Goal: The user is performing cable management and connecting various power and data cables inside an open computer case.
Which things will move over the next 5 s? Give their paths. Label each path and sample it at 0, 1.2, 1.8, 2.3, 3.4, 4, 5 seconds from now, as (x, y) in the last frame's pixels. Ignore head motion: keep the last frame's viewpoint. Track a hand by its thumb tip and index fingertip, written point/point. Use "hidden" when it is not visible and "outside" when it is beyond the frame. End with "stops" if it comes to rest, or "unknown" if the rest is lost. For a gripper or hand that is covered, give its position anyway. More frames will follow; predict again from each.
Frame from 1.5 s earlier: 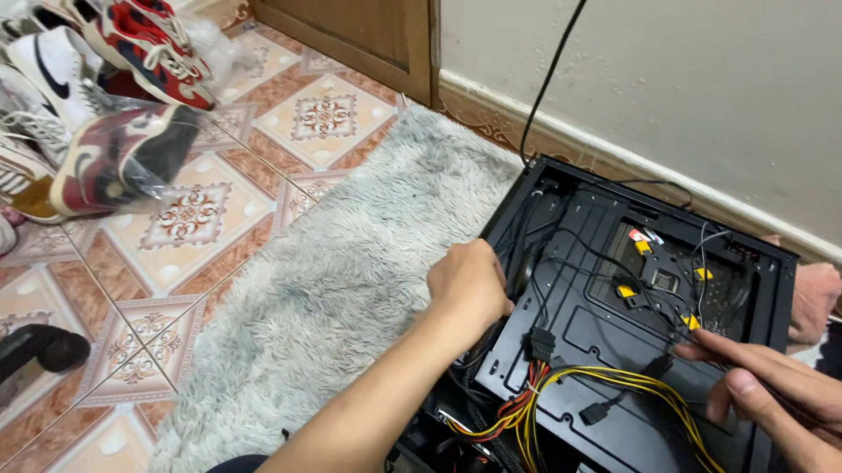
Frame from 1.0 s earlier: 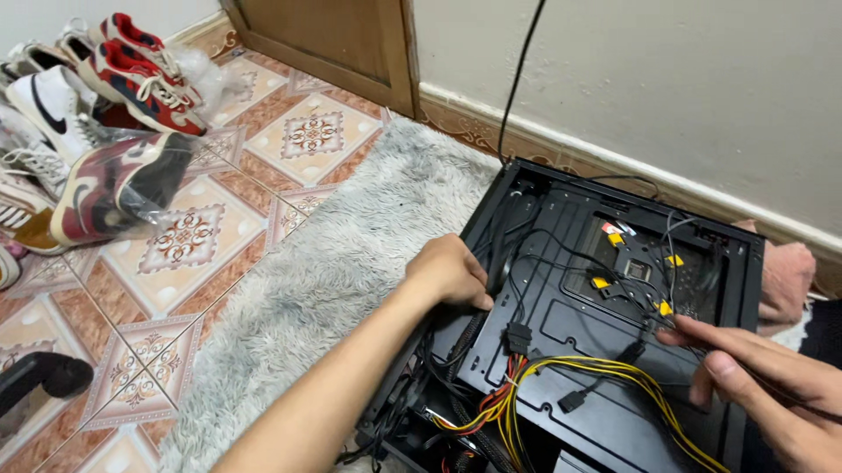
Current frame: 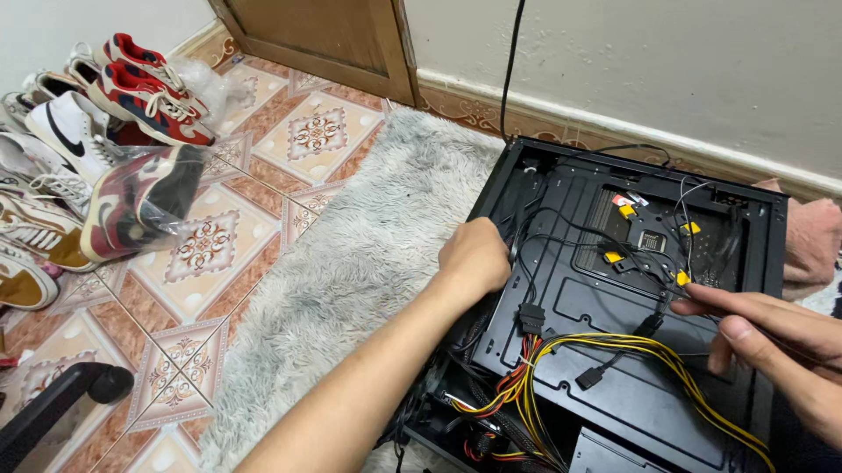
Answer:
flat black SATA cable: (805, 359) outside (810, 363) (798, 351) (796, 349) outside outside
left hand: (502, 269)/(495, 258) (508, 238)/(510, 235) (504, 272)/(499, 257) (505, 270)/(498, 253) (509, 261)/(507, 253) (503, 232)/(519, 229) (519, 246)/(515, 245)
right hand: (731, 324)/(688, 283) (729, 333)/(689, 301) (730, 326)/(686, 286) (737, 324)/(696, 285) (737, 322)/(695, 284) (729, 328)/(691, 293) (728, 331)/(684, 290)

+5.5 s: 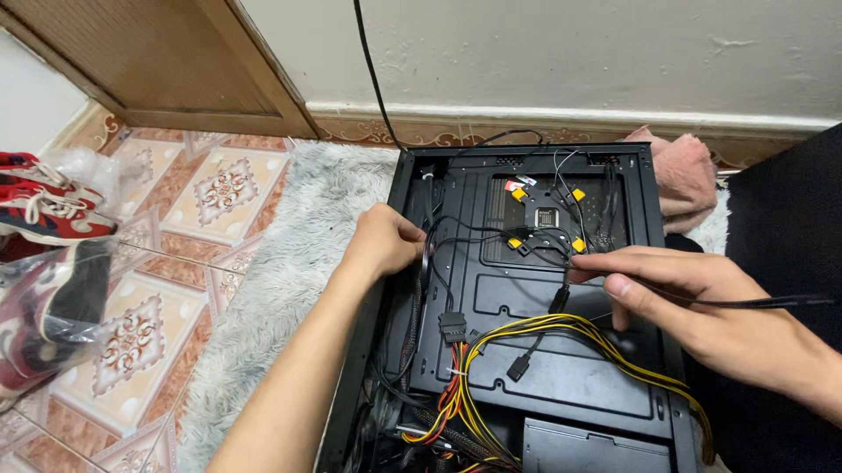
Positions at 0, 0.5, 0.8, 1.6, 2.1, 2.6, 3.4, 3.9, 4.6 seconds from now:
flat black SATA cable: (756, 304) (752, 302) (754, 303) (722, 305) (726, 307) (716, 305) (690, 329) (482, 262) (491, 226)
bundle of black cables: (418, 269) (414, 275) (409, 281) (404, 294) (406, 299) (404, 296) (407, 286) (409, 285) (407, 272)
left hand: (426, 247)/(425, 240) (421, 257)/(424, 243) (395, 266)/(391, 251) (407, 428)/(388, 382) (405, 414)/(393, 383) (395, 378)/(381, 360) (403, 350)/(408, 367) (417, 348)/(394, 322) (411, 349)/(414, 286)
right hand: (611, 289)/(571, 265) (613, 283)/(574, 266) (613, 285)/(574, 267) (627, 284)/(585, 261) (643, 285)/(597, 261) (638, 288)/(592, 262) (563, 294)/(524, 262) (402, 265)/(401, 259) (418, 241)/(411, 240)

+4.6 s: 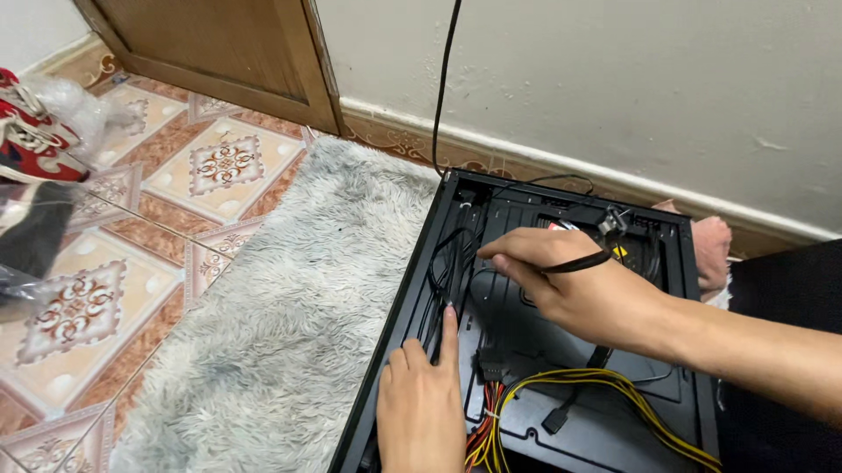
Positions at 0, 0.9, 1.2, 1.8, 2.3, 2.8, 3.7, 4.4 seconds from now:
flat black SATA cable: (579, 264) (517, 326) (475, 340) (418, 357) (301, 462) outside (296, 321) (228, 338)
bundle of black cables: (443, 292) (469, 290) (457, 289) (440, 299) (427, 329) (426, 327) (421, 339) (415, 344)
left hand: (433, 374)/(449, 307) (444, 361)/(438, 347) (419, 412)/(425, 352) (424, 398)/(429, 384) (374, 390)/(360, 370) (346, 418)/(343, 366) (182, 395)/(235, 354) (164, 385)/(183, 384)
right hand: (496, 263)/(480, 260) (479, 334)/(471, 343) (451, 352)/(446, 359) (422, 374)/(414, 334) (461, 264)/(420, 261) (432, 262)/(424, 258) (405, 296)/(410, 272) (423, 284)/(414, 288)

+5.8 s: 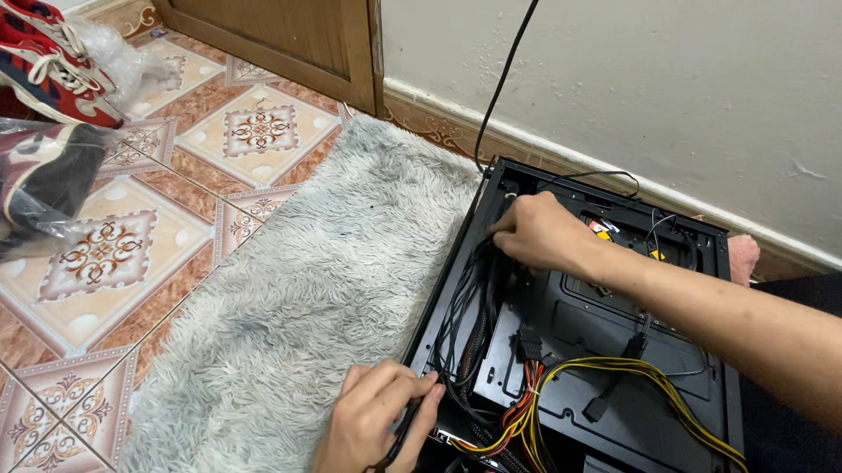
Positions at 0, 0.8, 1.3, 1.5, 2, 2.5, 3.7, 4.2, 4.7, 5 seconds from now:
flat black SATA cable: (412, 409) (411, 408) (410, 406) (412, 407) (410, 403) (449, 382) (406, 391) (438, 362) (459, 394) (444, 357)
bundle of black cables: (471, 305) (471, 310) (470, 312) (471, 313) (469, 312) (472, 309) (467, 326) (465, 323) stops
left hand: (438, 389)/(433, 391) (434, 384)/(433, 384) (432, 387)/(431, 385) (434, 389)/(433, 386) (436, 385)/(434, 380) (471, 415)/(465, 403) outside unknown
right hand: (507, 234)/(491, 242) (481, 266)/(493, 236) (496, 265)/(495, 237) (507, 261)/(496, 237) (483, 275)/(492, 241) (507, 290)/(505, 284) (501, 278)/(477, 288) (477, 292)/(477, 288) (485, 263)/(484, 259) (493, 247)/(495, 248)

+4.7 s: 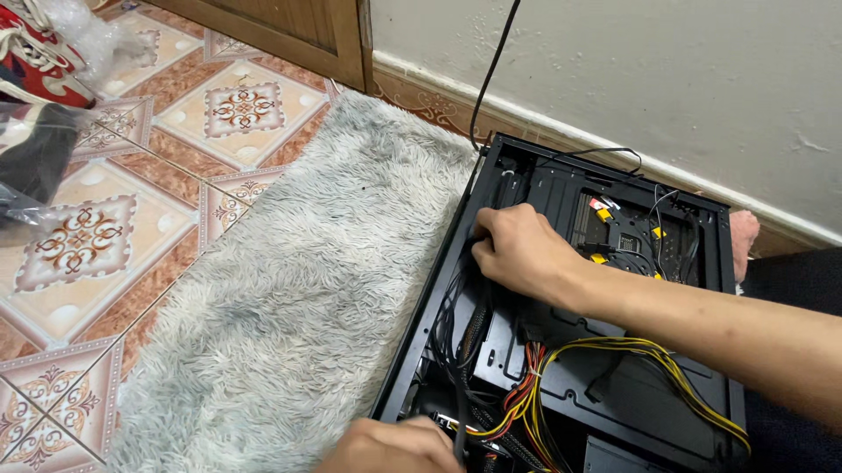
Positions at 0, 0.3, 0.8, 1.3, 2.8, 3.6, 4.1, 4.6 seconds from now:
flat black SATA cable: (459, 381) (442, 343) (456, 310) (497, 274) stops
bundle of black cables: (463, 305) (468, 304) (465, 294) (479, 284) (471, 286) stops
left hand: (448, 472)/outside (417, 406)/(409, 347) (441, 374)/(462, 357) (461, 366)/(478, 343) (459, 453)/(532, 428) outside (485, 468)/(470, 463) (486, 470)/(471, 464)
right hand: (485, 246)/(482, 242) (492, 229)/(493, 230) (494, 217)/(508, 218) (515, 428)/(512, 428) (580, 448)/(562, 455) outside outside/(498, 461) outside

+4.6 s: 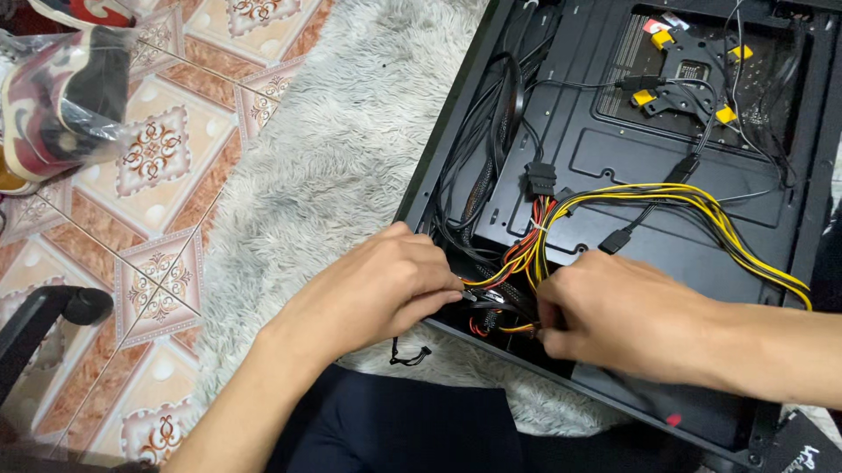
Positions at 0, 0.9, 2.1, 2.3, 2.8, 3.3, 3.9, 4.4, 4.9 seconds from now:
thin black cable with red connector: (634, 392) (476, 373) (553, 384) stops
yellow, red and black power wires: (507, 267) (502, 264) (508, 266) (510, 268) (513, 267) (512, 268) (505, 261) (503, 249) (499, 267)
left hand: (463, 302)/(453, 300) (465, 293)/(437, 308) (497, 300)/(486, 289) (500, 297)/(479, 294) (504, 301)/(494, 286) (496, 305)/(488, 287) (424, 297)/(439, 271) (432, 278)/(438, 268) (449, 242)/(431, 197)
right hand: (559, 343)/(561, 342) (524, 424)/(504, 442) (599, 470)/(531, 455) (600, 466)/(530, 452) outside/(541, 455) (567, 414)/(534, 406) (482, 305)/(489, 311) (458, 283)/(480, 277) (506, 274)/(513, 279)

